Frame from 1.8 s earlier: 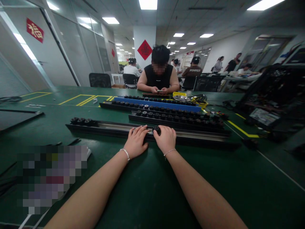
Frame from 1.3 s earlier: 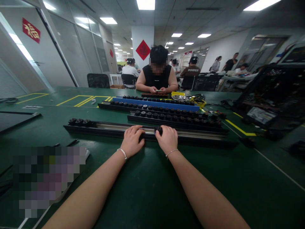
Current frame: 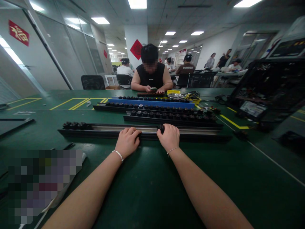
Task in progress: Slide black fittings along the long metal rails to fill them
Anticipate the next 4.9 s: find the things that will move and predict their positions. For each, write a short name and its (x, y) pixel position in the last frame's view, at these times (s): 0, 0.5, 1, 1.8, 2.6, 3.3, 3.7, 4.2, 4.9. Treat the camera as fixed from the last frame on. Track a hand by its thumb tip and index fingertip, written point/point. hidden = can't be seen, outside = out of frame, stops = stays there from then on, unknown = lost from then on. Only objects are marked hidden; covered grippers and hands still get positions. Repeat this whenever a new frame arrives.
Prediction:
black plastic socket fitting: (162, 128) (163, 129) (165, 129) (169, 129) (173, 129) (175, 129) (177, 129) (181, 130) (185, 129)
right hand: (160, 129)/(162, 128) (161, 129)/(163, 129) (163, 130)/(165, 128) (167, 130)/(169, 129) (172, 130)/(173, 129) (173, 130)/(174, 128) (175, 130)/(176, 128) (179, 130)/(180, 128) (182, 130)/(184, 128)

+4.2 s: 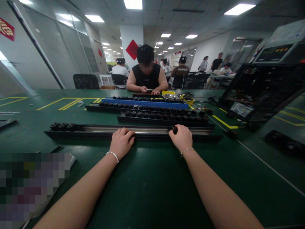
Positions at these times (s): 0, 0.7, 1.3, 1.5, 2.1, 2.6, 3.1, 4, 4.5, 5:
black plastic socket fitting: (174, 130) (178, 129) (182, 129) (183, 129) (188, 129) (192, 129) (197, 129) (201, 129) (203, 129) (206, 129)
right hand: (172, 131)/(174, 128) (176, 130)/(178, 129) (180, 130)/(181, 129) (180, 130)/(182, 129) (185, 130)/(187, 128) (189, 130)/(191, 129) (193, 130)/(196, 128) (196, 130)/(199, 128) (199, 130)/(203, 128) (202, 129)/(205, 128)

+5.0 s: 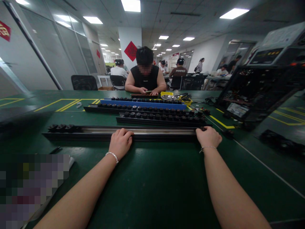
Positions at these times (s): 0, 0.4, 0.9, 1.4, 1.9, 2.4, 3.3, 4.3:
black plastic socket fitting: (204, 129) (206, 129) (209, 130) (212, 130) (215, 132) (217, 132) (239, 143) hidden
right hand: (199, 130)/(203, 129) (201, 129)/(205, 129) (204, 130)/(208, 129) (207, 130)/(212, 129) (209, 131)/(213, 130) (210, 132)/(215, 130) (232, 143)/(239, 143) (225, 129)/(228, 130)

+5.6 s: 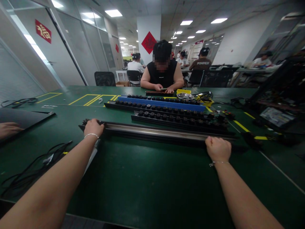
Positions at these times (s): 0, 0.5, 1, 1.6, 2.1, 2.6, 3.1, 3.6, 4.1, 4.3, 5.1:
black plastic socket fitting: (101, 124) (107, 123) (107, 123) (108, 123) (108, 123) (109, 123) (112, 124) (114, 124) (118, 124) (119, 125) (124, 125)
left hand: (104, 125)/(98, 121) (108, 124)/(102, 120) (109, 124)/(104, 121) (110, 125)/(103, 123) (111, 125)/(105, 123) (112, 124)/(107, 123) (115, 124)/(110, 124) (118, 124)/(113, 124) (121, 125)/(117, 125) (122, 125)/(118, 125) (126, 126)/(122, 126)
right hand: (209, 138)/(210, 146) (211, 138)/(212, 146) (210, 139)/(211, 147) (210, 139)/(212, 148) (211, 139)/(212, 147) (199, 140)/(199, 144) stops

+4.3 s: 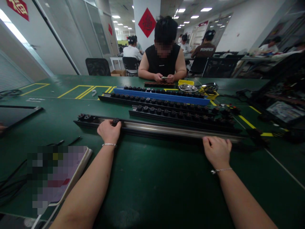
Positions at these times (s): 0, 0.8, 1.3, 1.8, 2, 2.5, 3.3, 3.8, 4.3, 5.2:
black plastic socket fitting: (116, 122) (121, 123) (124, 123) (126, 123) (127, 123) (129, 124) (131, 124) (133, 124) (133, 124) (137, 124)
left hand: (119, 122)/(114, 122) (124, 123)/(119, 123) (127, 123)/(121, 124) (129, 124)/(123, 124) (130, 124)/(124, 124) (131, 124)/(126, 125) (134, 125)/(128, 125) (134, 125)/(130, 125) (135, 125)/(130, 125) (137, 126)/(133, 125)

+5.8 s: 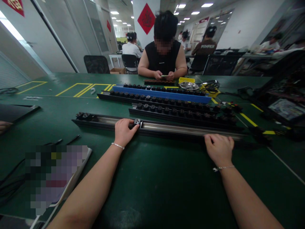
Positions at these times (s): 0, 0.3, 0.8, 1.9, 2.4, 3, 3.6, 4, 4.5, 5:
black plastic socket fitting: (137, 123) (138, 122) (139, 123) (144, 124) (146, 124) (148, 125) (152, 126) stops
left hand: (138, 125)/(134, 124) (138, 125)/(135, 124) (138, 126)/(136, 123) (140, 127)/(141, 125) (142, 128)/(143, 125) (144, 130)/(145, 126) (146, 131)/(148, 126) stops
right hand: (206, 136)/(204, 139) (206, 136)/(204, 139) (206, 136)/(204, 139) (206, 136)/(204, 139) (206, 136)/(204, 139) (208, 137)/(204, 140) (201, 136)/(200, 134) (161, 130)/(162, 124) (152, 127)/(154, 123) (153, 127)/(155, 123)

